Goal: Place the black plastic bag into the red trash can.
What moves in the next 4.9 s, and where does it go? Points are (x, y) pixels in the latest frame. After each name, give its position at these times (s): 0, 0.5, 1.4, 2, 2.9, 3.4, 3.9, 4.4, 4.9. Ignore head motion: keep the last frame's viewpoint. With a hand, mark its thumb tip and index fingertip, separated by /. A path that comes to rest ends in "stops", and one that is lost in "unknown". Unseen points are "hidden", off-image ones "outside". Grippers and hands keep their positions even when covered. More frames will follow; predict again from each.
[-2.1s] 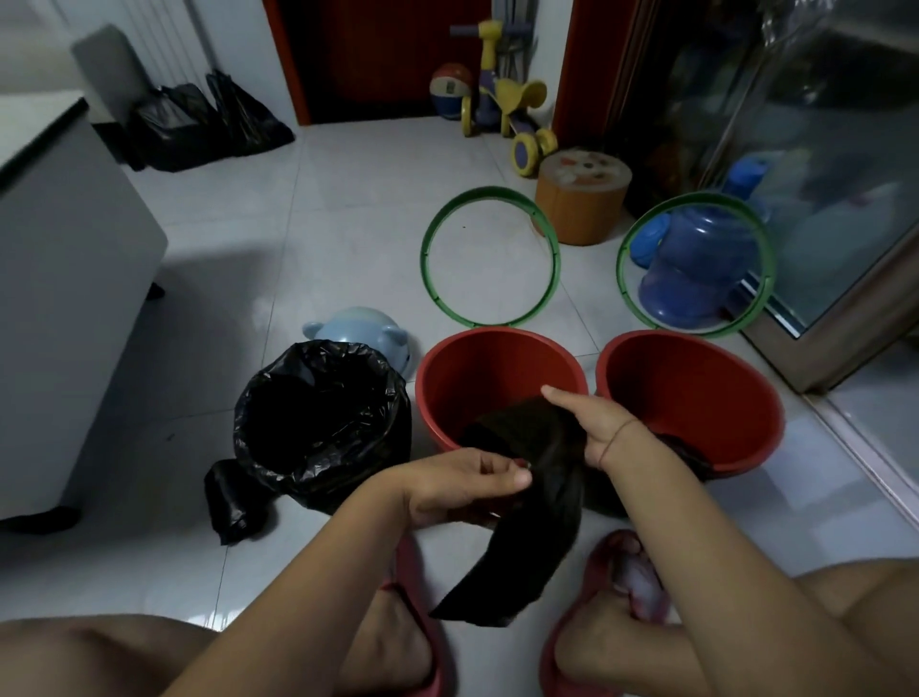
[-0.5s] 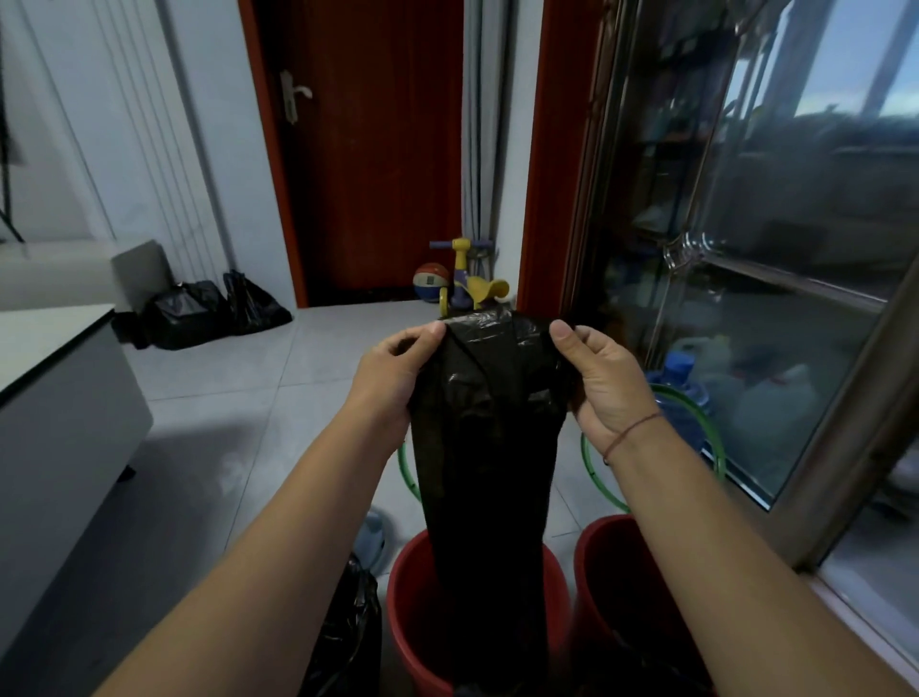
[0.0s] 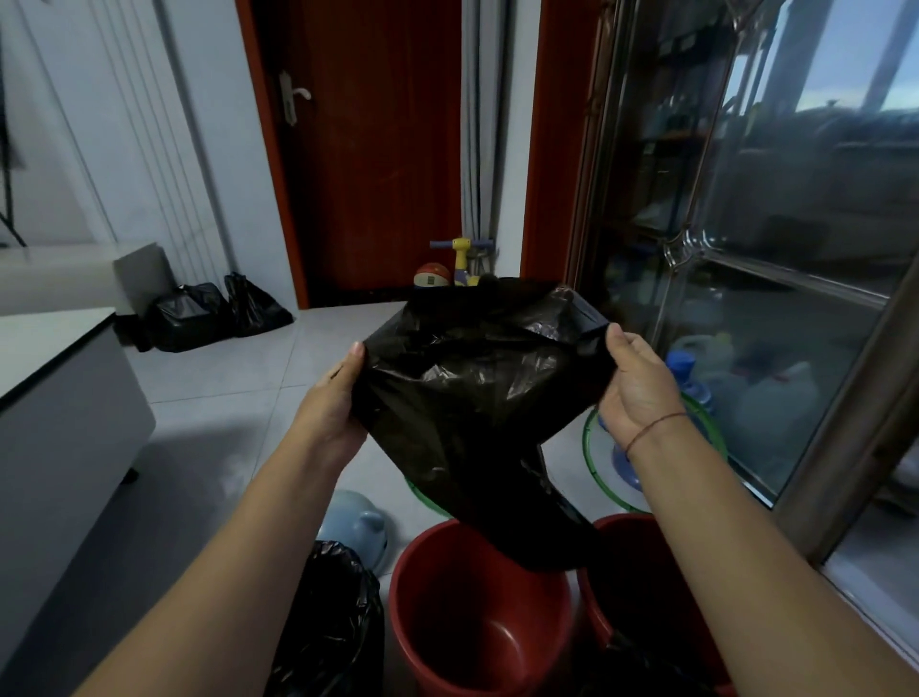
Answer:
black plastic bag: (485, 402) (471, 449) (455, 488) (480, 573) (472, 603) (469, 650) (475, 617) (485, 676) (481, 625)
left hand: (364, 342)/(385, 349) (337, 368)/(367, 391) (338, 373)/(391, 438) (448, 498)/(442, 543) (411, 531)/(453, 565) (395, 514)/(393, 538) (483, 625)/(466, 628) (442, 682)/outside (413, 564)/(415, 579)
right hand: (605, 323)/(605, 339) (571, 357)/(557, 362) (568, 401)/(546, 397) (562, 436)/(519, 447) (506, 623)/(511, 639) outside (490, 631)/(472, 632) (541, 603)/(550, 605) (543, 567)/(548, 584)

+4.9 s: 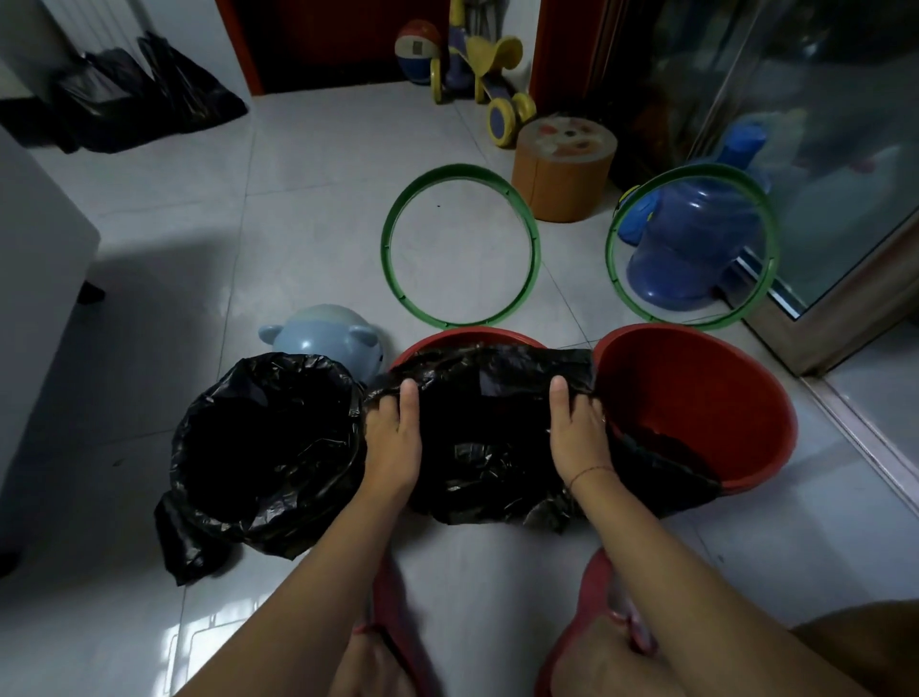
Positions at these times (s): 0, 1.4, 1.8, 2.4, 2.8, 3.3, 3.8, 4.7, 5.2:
black plastic bag: (484, 434) (480, 416) (477, 424) (483, 440) (482, 436) (480, 426) (490, 436) (490, 427) (482, 431)
left hand: (406, 378)/(410, 391) (436, 327)/(427, 340) (426, 312)/(423, 347) (399, 335)/(421, 360) (406, 337)/(425, 367) (423, 381)/(429, 395) (409, 415)/(412, 430) (377, 448)/(423, 456) (401, 399)/(425, 401)
right hand: (556, 379)/(556, 395) (525, 315)/(531, 341) (529, 315)/(526, 351) (530, 315)/(541, 359) (542, 315)/(553, 353) (538, 395)/(526, 417) (554, 451)/(534, 455) (577, 479)/(578, 495) (523, 384)/(507, 383)

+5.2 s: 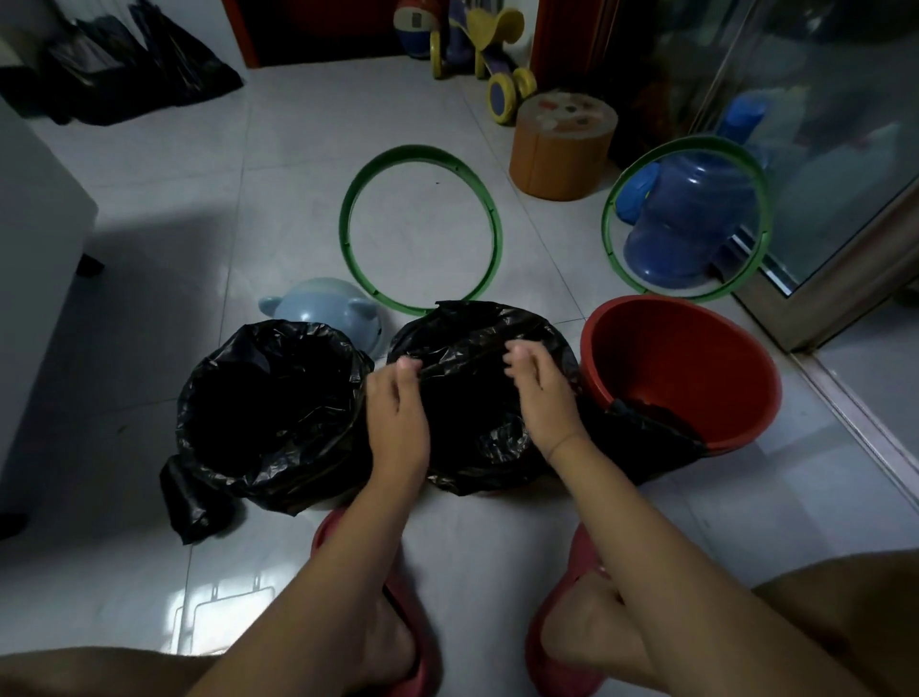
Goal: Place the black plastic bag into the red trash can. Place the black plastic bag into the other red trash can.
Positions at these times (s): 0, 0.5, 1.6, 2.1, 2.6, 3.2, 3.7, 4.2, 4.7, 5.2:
black plastic bag: (477, 395) (485, 382) (484, 389) (496, 396) (488, 385) (502, 383) stops
black plastic bag: (646, 438) (646, 438) (646, 438) (646, 438) (646, 438) (646, 438) (667, 464) (678, 510) (745, 422) (751, 358)
left hand: (398, 359)/(422, 363) (438, 321)/(442, 342) (437, 342)/(464, 373) (470, 331)/(481, 370) (465, 358)/(492, 393) (597, 356)/(619, 374) (648, 408)/(667, 440) (697, 355)/(698, 393) (811, 344)/(806, 349) (786, 264)/(791, 264)
right hand: (517, 346)/(502, 347) (546, 334)/(527, 359) (511, 325)/(497, 364) (472, 385)/(481, 402) (512, 321)/(489, 353) (766, 349)/(728, 372) (709, 431)/(702, 463) (698, 516)/(687, 498) (878, 320)/(835, 325) (892, 295)/outside

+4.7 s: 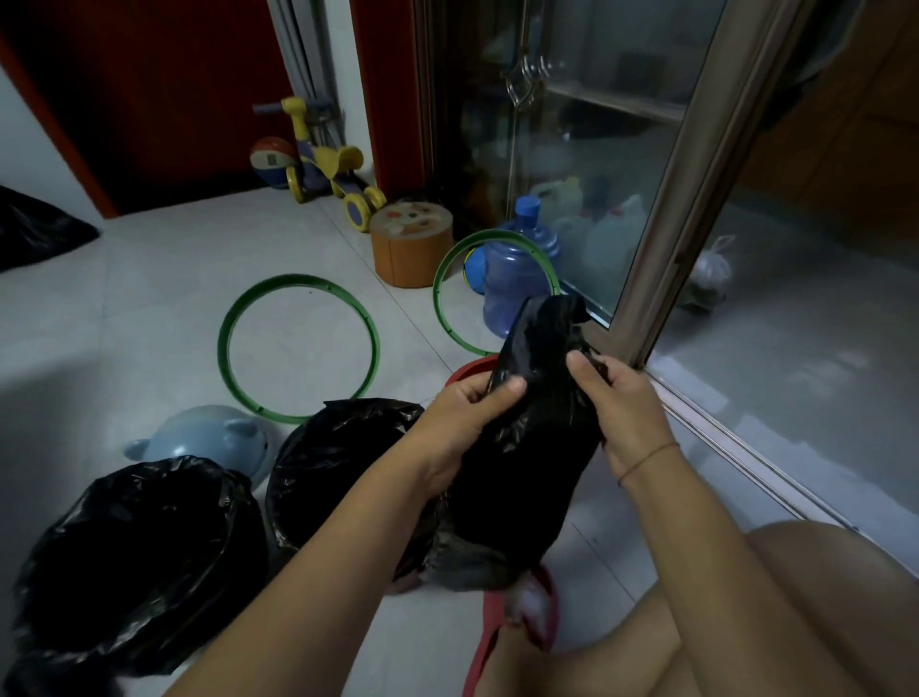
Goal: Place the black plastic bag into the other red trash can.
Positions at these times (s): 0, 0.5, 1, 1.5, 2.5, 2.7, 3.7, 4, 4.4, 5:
black plastic bag: (524, 446) (496, 400) (504, 426) (489, 449) (541, 456) (551, 470) (517, 325) (538, 242) (527, 310) (523, 414)
left hand: (524, 380)/(537, 382) (488, 332)/(495, 331) (491, 313)/(530, 328) (521, 317)/(528, 321) (446, 302)/(422, 287) (584, 377)/(570, 390) (422, 253)/(490, 279) (391, 163)/(450, 180) (402, 261)/(437, 285) (410, 360)/(414, 400)
right hand: (562, 354)/(553, 361) (529, 344)/(555, 337) (498, 326)/(525, 323) (491, 331)/(487, 334) (628, 244)/(611, 275) (596, 221)/(579, 256) (620, 221)/(590, 254) (674, 143)/(618, 188) (660, 257)/(614, 275) (651, 390)/(635, 420)

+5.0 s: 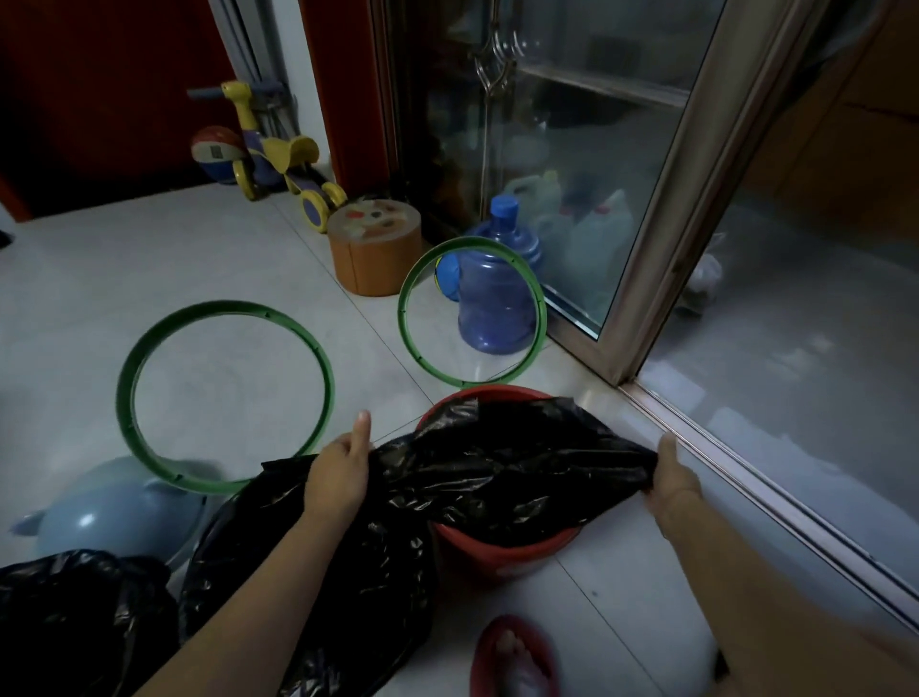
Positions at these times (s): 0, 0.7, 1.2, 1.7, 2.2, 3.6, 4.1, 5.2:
black plastic bag: (510, 467) (506, 482) (519, 503) (532, 502) (506, 468) (518, 467) (529, 476) (519, 485)
left hand: (365, 412)/(373, 460) (496, 509)/(496, 549) (523, 598)/(510, 541) (497, 473)/(474, 509) (448, 406)/(419, 411) (403, 401)/(412, 426) (452, 417)/(409, 444) (452, 548)/(451, 553)
right hand: (659, 430)/(639, 462) (573, 464)/(567, 534) (592, 453)/(591, 536) (615, 410)/(590, 458) (580, 390)/(570, 400) (599, 395)/(568, 431) (635, 412)/(603, 442) (671, 482)/(652, 501)

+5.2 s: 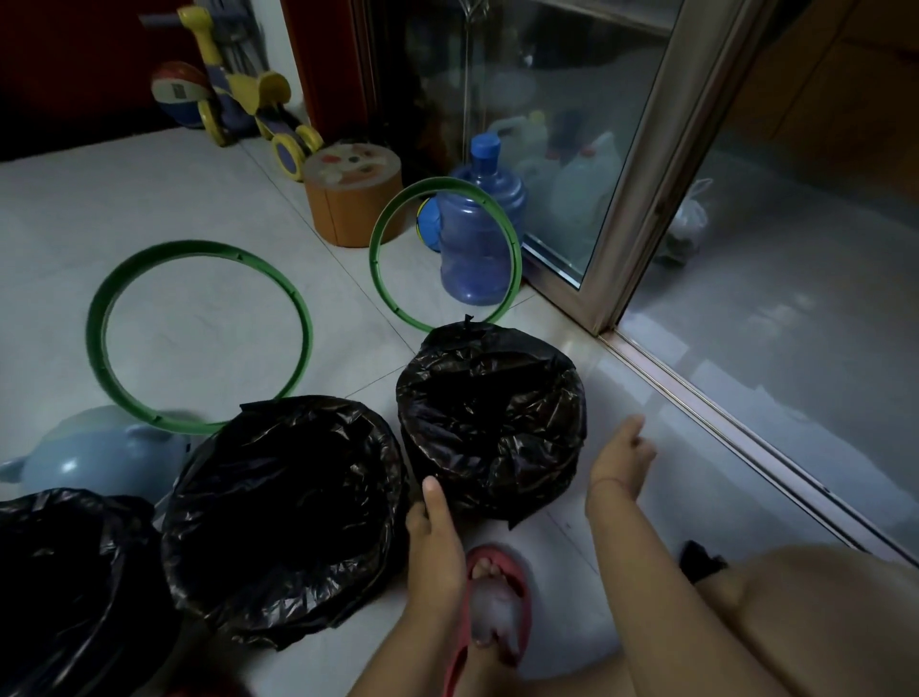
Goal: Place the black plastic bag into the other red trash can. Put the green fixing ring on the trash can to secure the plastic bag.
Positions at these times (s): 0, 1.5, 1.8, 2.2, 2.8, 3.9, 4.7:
green fixing ring: (445, 256) (445, 256) (445, 256) (445, 256) (445, 256) (471, 349) (472, 395)
left hand: (426, 476)/(429, 485) (446, 337)/(474, 376) (476, 366)/(510, 409) (444, 350)/(458, 391) (343, 268)/(377, 279) (376, 297)/(398, 332) (428, 347)/(389, 353)
right hand: (640, 416)/(623, 436) (536, 332)/(496, 385) (516, 314)/(476, 351) (495, 352)/(494, 395) (569, 249)/(533, 289) (577, 285)/(538, 319) (554, 339)/(553, 345)

